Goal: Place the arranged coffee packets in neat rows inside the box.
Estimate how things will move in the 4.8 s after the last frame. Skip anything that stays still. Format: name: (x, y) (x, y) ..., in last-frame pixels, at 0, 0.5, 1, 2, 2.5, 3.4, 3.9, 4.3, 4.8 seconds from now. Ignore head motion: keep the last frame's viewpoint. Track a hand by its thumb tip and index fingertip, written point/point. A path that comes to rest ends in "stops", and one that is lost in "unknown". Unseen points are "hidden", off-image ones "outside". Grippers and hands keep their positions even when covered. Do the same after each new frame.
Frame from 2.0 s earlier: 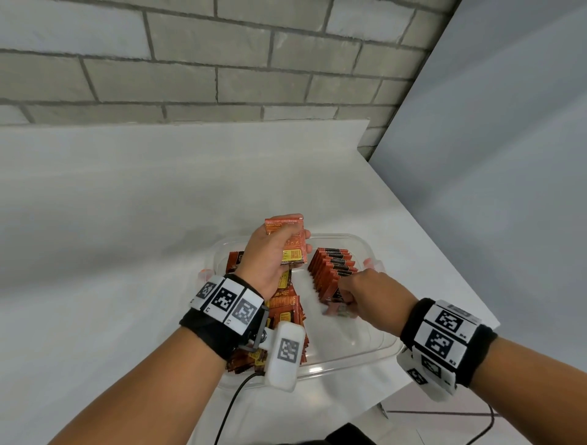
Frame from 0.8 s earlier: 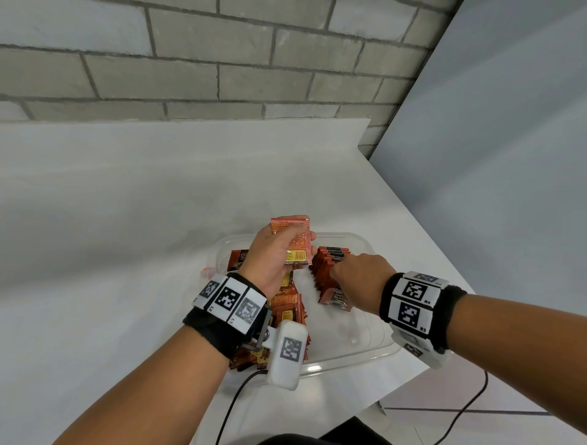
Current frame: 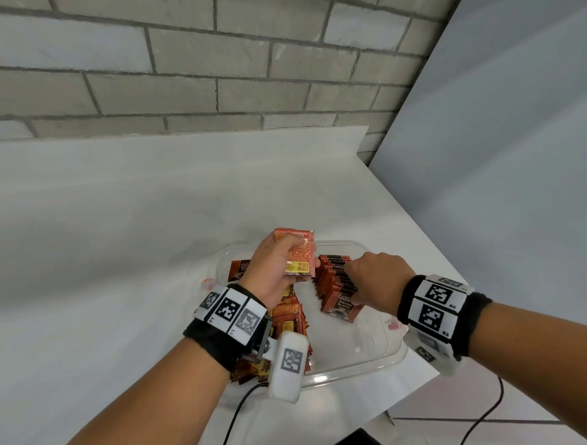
red coffee packet: (296, 251) (323, 261) (342, 250) (359, 301) (347, 310) (343, 316) stops
left hand: (301, 237)/(307, 234) (331, 249)/(333, 241) (335, 247)/(329, 214) (337, 246)/(326, 258) (337, 261)/(340, 278) (338, 260)/(345, 277) (334, 254)/(345, 269) stops
right hand: (347, 293)/(350, 276) (345, 242)/(345, 228) (357, 266)/(354, 255) (369, 293)/(365, 293) (358, 297)/(354, 291) (350, 296)/(353, 282) (346, 294)/(346, 294) (344, 296)/(341, 294) (349, 293)/(346, 289)

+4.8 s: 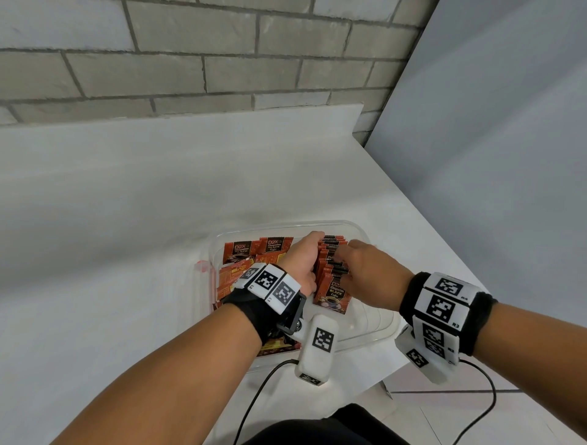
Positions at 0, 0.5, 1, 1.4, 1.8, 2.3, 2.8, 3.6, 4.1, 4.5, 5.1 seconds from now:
row of upright coffee packets: (331, 266) (338, 258) (337, 259) (338, 259) (338, 259) (337, 259) (338, 260) (333, 263) (317, 250) stops
left hand: (328, 235)/(341, 247) (324, 236)/(332, 248) (330, 238)/(339, 254) (334, 242)/(344, 256) (333, 244)/(337, 263) (333, 242)/(340, 261) (334, 244)/(342, 264) (314, 221)/(318, 240) (216, 241)/(214, 234) (217, 258)/(213, 232) (217, 257)/(217, 226)
right hand: (341, 272)/(339, 268) (333, 306)/(345, 303) (337, 301)/(351, 303) (337, 302)/(335, 296) (340, 303)/(338, 298) (342, 294)/(340, 298) (343, 294)/(344, 299) (342, 284)/(335, 290) (276, 292)/(286, 293) (243, 290)/(270, 294) (235, 305)/(253, 293)

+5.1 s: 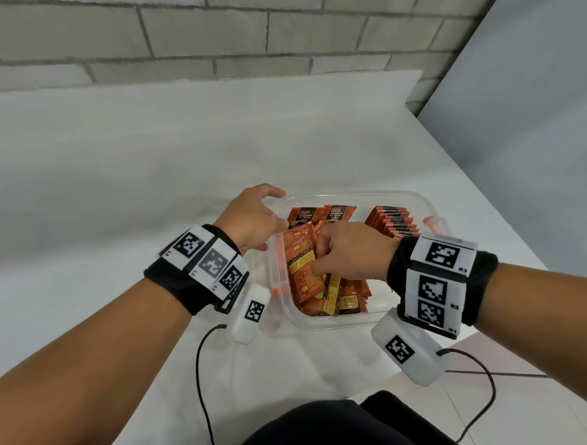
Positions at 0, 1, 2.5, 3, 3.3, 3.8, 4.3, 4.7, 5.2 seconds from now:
bunch of orange-red coffee packets: (305, 261) (341, 257) (413, 189) (410, 199) (418, 204) (421, 207) (417, 205) (423, 201) (430, 202)
left hand: (288, 220)/(286, 190) (291, 198)/(284, 180) (435, 184)/(455, 170) (429, 188)/(448, 183) (430, 198)/(448, 190) (426, 200)/(437, 187) (434, 188)/(430, 170) (427, 196)/(425, 185) (409, 184)/(419, 185)
right hand: (308, 267)/(322, 258) (342, 260)/(335, 236) (434, 178)/(437, 166) (450, 182)/(442, 173) (456, 195)/(447, 183) (463, 202)/(461, 189) (444, 205)/(436, 193) (463, 200)/(456, 185) (466, 196)/(461, 183)

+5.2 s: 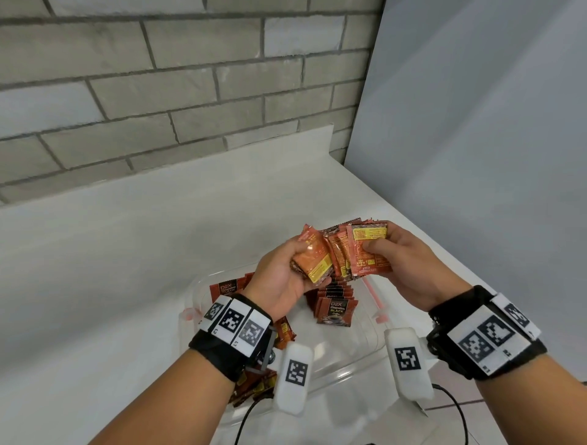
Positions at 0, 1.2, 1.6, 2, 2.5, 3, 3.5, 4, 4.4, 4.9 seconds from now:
bunch of orange-red coffee packets: (339, 251) (315, 257) (317, 263) (311, 253) (315, 255) (312, 259) (300, 256) (298, 258) (287, 253) (286, 254)
red coffee packet: hidden hidden hidden hidden hidden (322, 254) (319, 243) (312, 260) (327, 288) (332, 313)
left hand: (309, 242)/(321, 240) (327, 246)/(342, 233) (328, 247)/(338, 242) (321, 229)/(333, 228) (314, 243)/(331, 234) (316, 245)/(331, 242) (302, 230)/(318, 229) (314, 257)/(324, 242) (301, 241)/(300, 226) (301, 243)/(301, 228)
right hand: (361, 244)/(353, 232) (314, 241)/(306, 229) (306, 305)/(296, 202) (296, 288)/(294, 201) (317, 237)/(316, 203) (337, 238)/(341, 222) (328, 253)/(331, 250) (316, 257)/(304, 229) (345, 288)/(339, 284) (344, 297)/(342, 294)

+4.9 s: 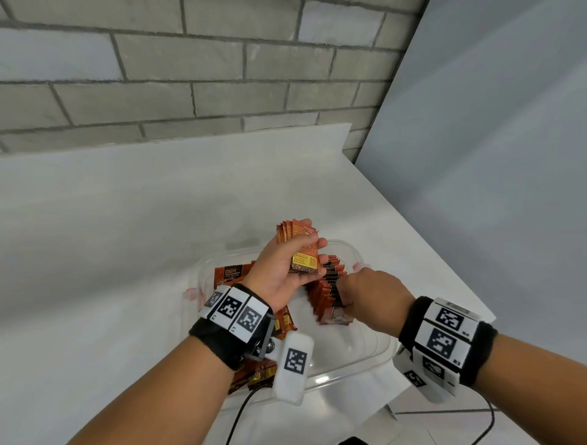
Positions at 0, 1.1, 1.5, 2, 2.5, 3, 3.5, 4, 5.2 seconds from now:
bunch of orange-red coffee packets: (300, 246) (313, 253) (313, 253) (299, 246) (300, 243) (294, 245) (294, 246) (298, 248) (305, 249)
red coffee packet: hidden hidden (333, 252) (315, 244) (333, 251) (347, 282) (340, 318) (337, 321) (340, 330)
left hand: (317, 237)/(317, 222) (324, 247)/(326, 227) (329, 235)/(335, 233) (318, 246)/(321, 221) (321, 249)/(325, 219) (316, 240)/(311, 232) (315, 244)/(311, 236) (318, 245)/(315, 239) (319, 233)/(328, 235)
right hand: (348, 296)/(347, 294) (347, 267)/(354, 260) (335, 245)/(335, 222) (330, 251)/(339, 237) (345, 237)/(332, 218) (354, 267)/(348, 266) (350, 303)/(342, 304) (348, 306)/(340, 297) (334, 260)/(343, 252)

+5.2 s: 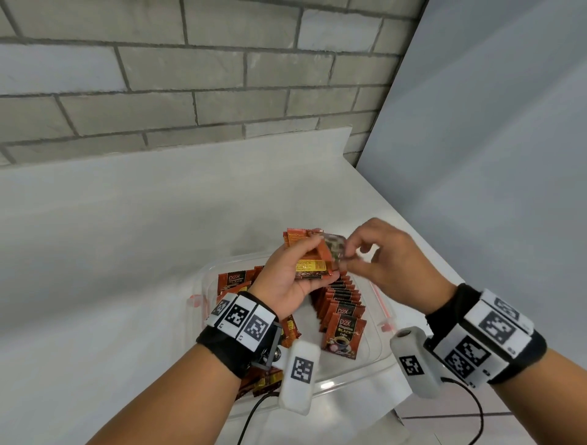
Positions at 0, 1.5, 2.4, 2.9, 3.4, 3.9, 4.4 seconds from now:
bunch of orange-red coffee packets: (307, 254) (297, 249) (300, 251) (313, 258) (308, 260) (291, 240) (292, 244)
red coffee packet: (334, 250) (343, 345) (343, 329) stops
red coffee packet: hidden hidden hidden hidden (332, 236) (323, 258) (337, 239)
left hand: (321, 239)/(330, 240) (316, 240)/(315, 238) (319, 242)/(318, 238) (326, 252)/(329, 243) (306, 226)/(325, 238) (316, 249)/(316, 233) (316, 239)/(317, 229)
right hand: (337, 265)/(345, 258) (356, 326)/(352, 332) (349, 313)/(341, 303) (345, 253)/(348, 242) (345, 239)/(356, 237) (338, 269)/(344, 255) (352, 244)/(351, 236)

